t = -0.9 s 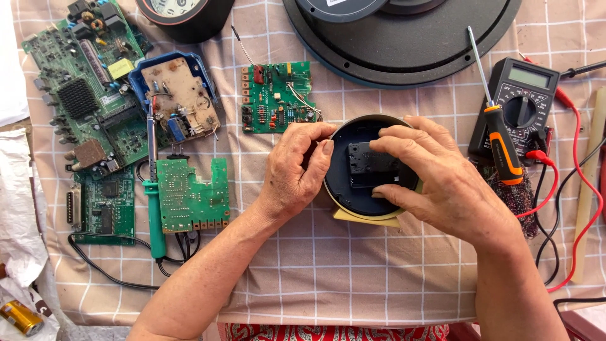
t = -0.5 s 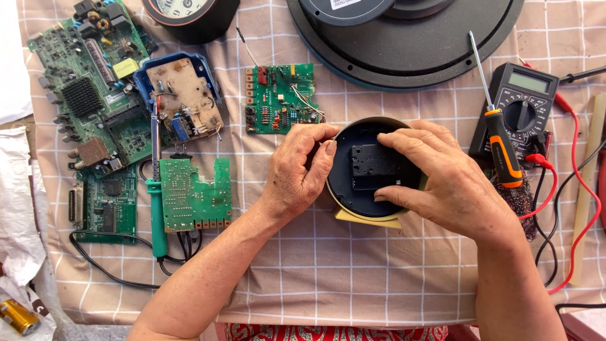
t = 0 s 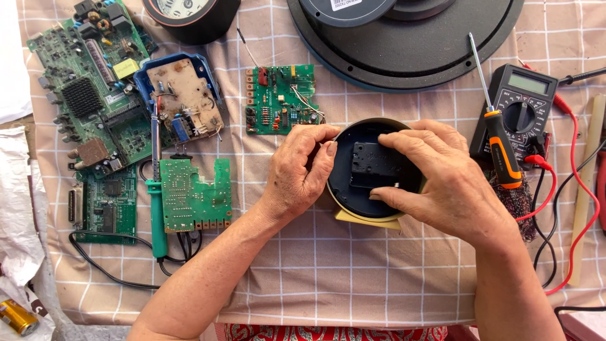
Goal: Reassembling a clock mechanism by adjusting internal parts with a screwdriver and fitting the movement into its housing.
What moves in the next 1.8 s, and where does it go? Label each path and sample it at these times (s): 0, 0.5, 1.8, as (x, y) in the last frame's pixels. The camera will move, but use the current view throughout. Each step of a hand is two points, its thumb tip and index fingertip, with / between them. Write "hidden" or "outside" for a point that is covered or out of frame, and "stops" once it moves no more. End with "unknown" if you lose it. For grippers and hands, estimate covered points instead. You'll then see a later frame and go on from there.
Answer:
left hand: (332, 146)/(338, 132) (331, 145)/(339, 133) (336, 158)/(333, 127)
right hand: (376, 194)/(384, 138) (372, 194)/(376, 142) (403, 144)/(399, 116)

